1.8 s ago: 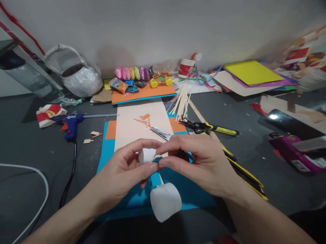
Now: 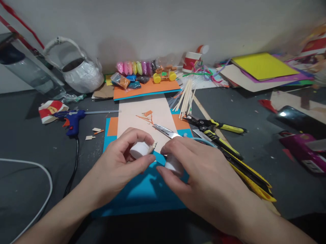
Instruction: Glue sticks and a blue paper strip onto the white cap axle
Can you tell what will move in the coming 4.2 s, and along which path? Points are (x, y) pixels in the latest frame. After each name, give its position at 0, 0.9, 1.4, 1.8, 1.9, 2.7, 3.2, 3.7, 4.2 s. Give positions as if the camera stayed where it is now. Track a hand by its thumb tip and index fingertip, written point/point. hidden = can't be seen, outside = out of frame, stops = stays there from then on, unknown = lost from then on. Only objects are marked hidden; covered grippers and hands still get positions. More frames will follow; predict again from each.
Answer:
white cap axle with sticks and blue strip: (157, 157) (154, 157) (154, 157) (154, 157) (154, 158) (160, 163) (165, 174) (129, 148) hidden
left hand: (158, 153)/(153, 146) (151, 158)/(151, 153) (150, 158)/(157, 154) (153, 160)/(157, 154) (155, 161)/(157, 155) (161, 163)/(154, 157) (160, 167)/(159, 164) (116, 135)/(121, 144) unknown
right hand: (161, 163)/(165, 159) (161, 165)/(161, 159) (161, 160)/(159, 157) (161, 159)/(159, 158) (161, 158)/(160, 157) (166, 156)/(163, 155) (170, 154)/(163, 156) (175, 137)/(168, 135) (19, 190)/(33, 187)

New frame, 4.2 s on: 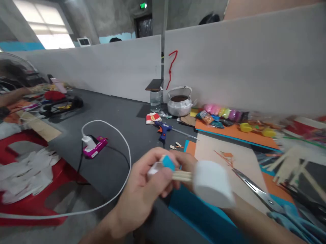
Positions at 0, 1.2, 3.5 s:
white cap axle with sticks and blue strip: (187, 178) (168, 133) (191, 157)
blue hot glue gun: (164, 130) (198, 125) (246, 209)
left hand: (169, 163)/(175, 165) (161, 132)/(163, 131) (189, 161)/(192, 159)
right hand: (165, 163)/(164, 165) (198, 133)/(197, 138) (229, 212)/(220, 198)

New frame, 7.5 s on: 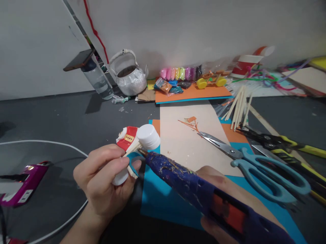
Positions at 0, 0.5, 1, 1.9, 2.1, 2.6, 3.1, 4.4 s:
white cap axle with sticks and blue strip: (135, 150) (135, 151) (109, 141) (59, 137) (60, 135) (114, 148) (181, 164) (186, 172)
blue hot glue gun: (204, 195) (204, 195) (166, 159) (134, 128) (121, 116) (122, 121) stops
left hand: (136, 155)/(131, 162) (135, 156)/(131, 164) (106, 146)/(94, 142) (62, 142)/(40, 141) (63, 138)/(46, 138) (118, 154)/(97, 148) (170, 192)/(166, 151) (195, 176)/(194, 179)

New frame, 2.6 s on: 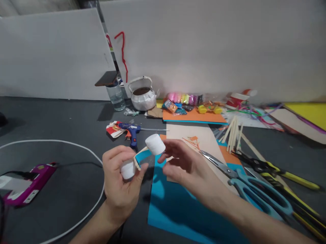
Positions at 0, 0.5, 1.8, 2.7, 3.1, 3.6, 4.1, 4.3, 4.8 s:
white cap axle with sticks and blue strip: (143, 156) (194, 174) (194, 184) (192, 184) (191, 185) stops
left hand: (143, 161)/(133, 154) (188, 194)/(181, 163) (200, 188)/(200, 191) (197, 185)/(196, 193) (195, 181)/(190, 195) (196, 182)/(193, 193) (197, 183)/(194, 192) (198, 184)/(193, 192) (196, 190)/(193, 196)
right hand: (160, 161)/(159, 144) (212, 165)/(201, 156) (199, 177)/(196, 171) (198, 174)/(197, 173) (197, 175)/(195, 173) (196, 175)/(194, 172) (198, 172)/(195, 170) (197, 172)/(194, 170) (196, 174)/(192, 172)

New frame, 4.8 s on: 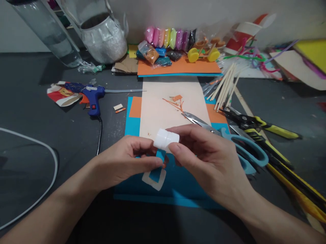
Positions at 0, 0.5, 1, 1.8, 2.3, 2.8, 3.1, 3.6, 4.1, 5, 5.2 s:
white cap axle with sticks and blue strip: (160, 158) (156, 155) (153, 152) (156, 152) (155, 155) (153, 156) (153, 156) (160, 159) (159, 164) stops
left hand: (167, 161)/(164, 167) (162, 147)/(163, 157) (158, 145)/(154, 160) (161, 146)/(171, 152) (161, 148)/(172, 157) (161, 151)/(165, 159) (162, 151)/(167, 158) (165, 150)/(177, 157) (165, 163)/(174, 168) (167, 168)/(172, 175) (166, 169)/(173, 172)
right hand: (169, 142)/(165, 139) (175, 156)/(170, 138) (158, 175)/(160, 167) (164, 159)/(156, 167) (160, 170)/(157, 175) (159, 163)/(152, 172) (158, 164)/(152, 171) (167, 172)/(159, 171) (183, 178)/(169, 170) (173, 170)/(169, 174) (174, 168)/(170, 173)

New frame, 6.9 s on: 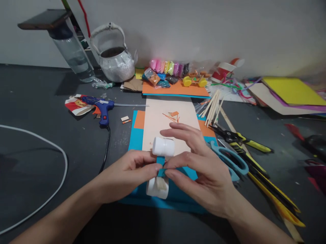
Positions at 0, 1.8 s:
white cap axle with sticks and blue strip: (160, 167) (95, 133)
blue hot glue gun: (102, 108) (122, 85)
left hand: (165, 165)/(171, 178) (91, 130)/(121, 121)
right hand: (168, 167)/(168, 172) (122, 101)/(130, 102)

